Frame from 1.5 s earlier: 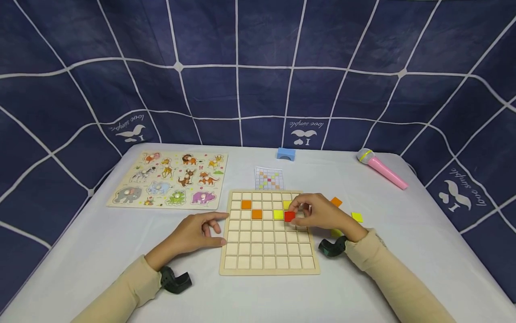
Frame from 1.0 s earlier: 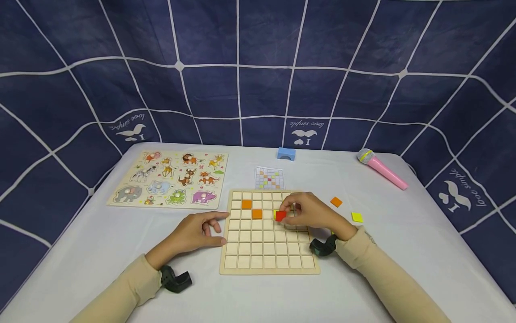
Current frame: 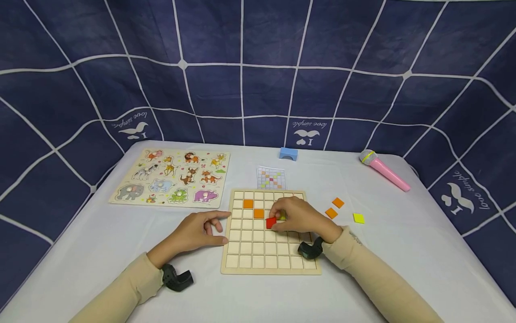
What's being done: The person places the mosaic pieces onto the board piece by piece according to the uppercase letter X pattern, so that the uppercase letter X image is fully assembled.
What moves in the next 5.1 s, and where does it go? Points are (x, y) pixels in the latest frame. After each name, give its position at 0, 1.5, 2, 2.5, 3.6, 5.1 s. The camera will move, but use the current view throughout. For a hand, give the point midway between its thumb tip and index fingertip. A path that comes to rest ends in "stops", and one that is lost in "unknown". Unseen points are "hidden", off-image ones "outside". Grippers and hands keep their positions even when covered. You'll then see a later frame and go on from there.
yellow square mosaic tile: (338, 233) (338, 233) (338, 233) (338, 233) (329, 232) (289, 227)
right hand: (270, 228) (299, 218) (321, 220) (336, 227) (331, 237) (290, 232)

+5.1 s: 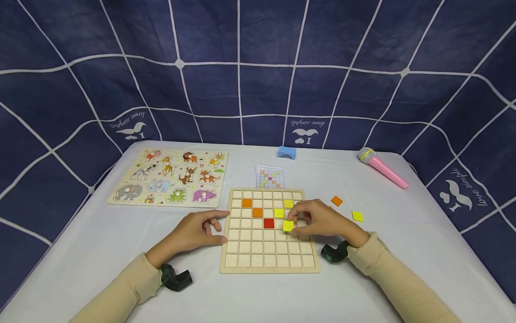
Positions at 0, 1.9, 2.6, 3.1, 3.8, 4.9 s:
yellow square mosaic tile: (288, 226) (258, 234) stops
right hand: (289, 231) (257, 239) (260, 238) (270, 234) (300, 221) (332, 208)

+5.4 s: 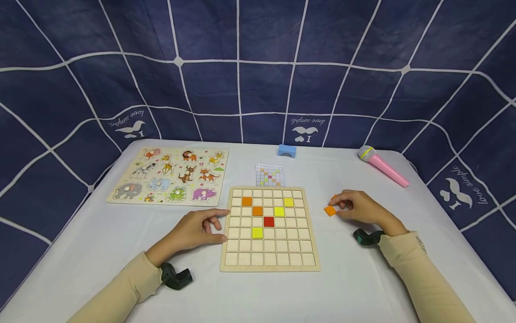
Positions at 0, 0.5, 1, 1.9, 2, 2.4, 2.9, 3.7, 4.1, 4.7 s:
orange square mosaic tile: (330, 211) (325, 212) (313, 217) (297, 226) (295, 228) (288, 231) (282, 233) stops
right hand: (334, 212) (329, 217) (317, 222) (300, 231) (299, 233) (292, 235) (286, 237) (291, 237) (304, 230) (331, 210)

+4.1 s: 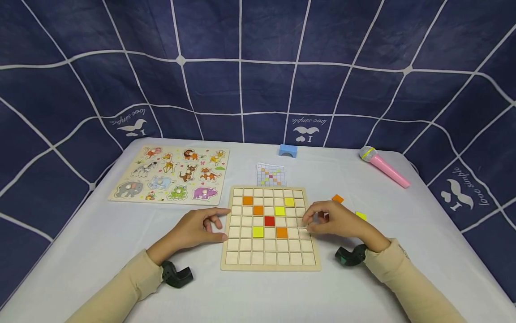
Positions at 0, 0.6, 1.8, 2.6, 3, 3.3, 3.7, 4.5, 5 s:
yellow square mosaic tile: (362, 216) (362, 216) (362, 216) (359, 218) (355, 218) (350, 213) (337, 212) (313, 219) (302, 223)
right hand: (305, 229) (332, 210) (361, 208) (360, 218) (358, 219) (353, 217) (340, 218) (316, 224) (304, 229)

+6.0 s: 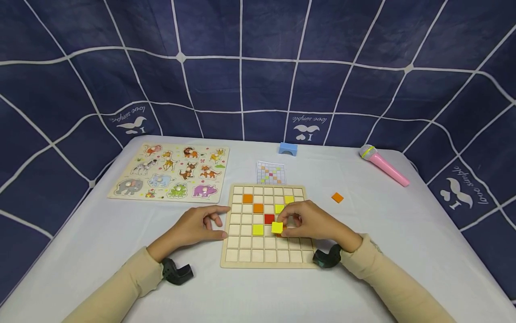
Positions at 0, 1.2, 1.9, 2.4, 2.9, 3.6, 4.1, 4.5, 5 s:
yellow square mosaic tile: (277, 228) (250, 240) (246, 241) stops
right hand: (279, 233) (250, 244) (246, 247) (254, 240) (277, 228) (308, 210) (328, 194) (333, 194) (338, 197)

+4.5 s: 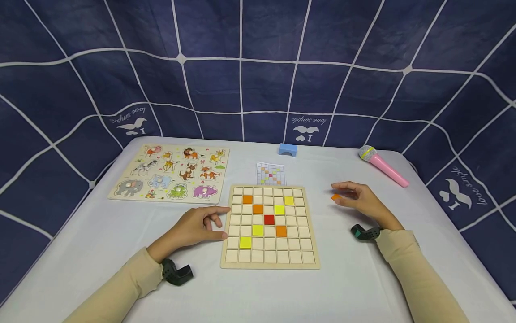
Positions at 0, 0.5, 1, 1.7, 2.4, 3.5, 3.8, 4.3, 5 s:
orange square mosaic tile: (336, 197) (337, 199) (334, 200) (328, 203) (316, 211) (300, 230) (298, 235) (295, 241) (294, 243)
right hand: (333, 195) (337, 197) (334, 203) (329, 207) (316, 215) (298, 235) (296, 240) (294, 247) (293, 250)

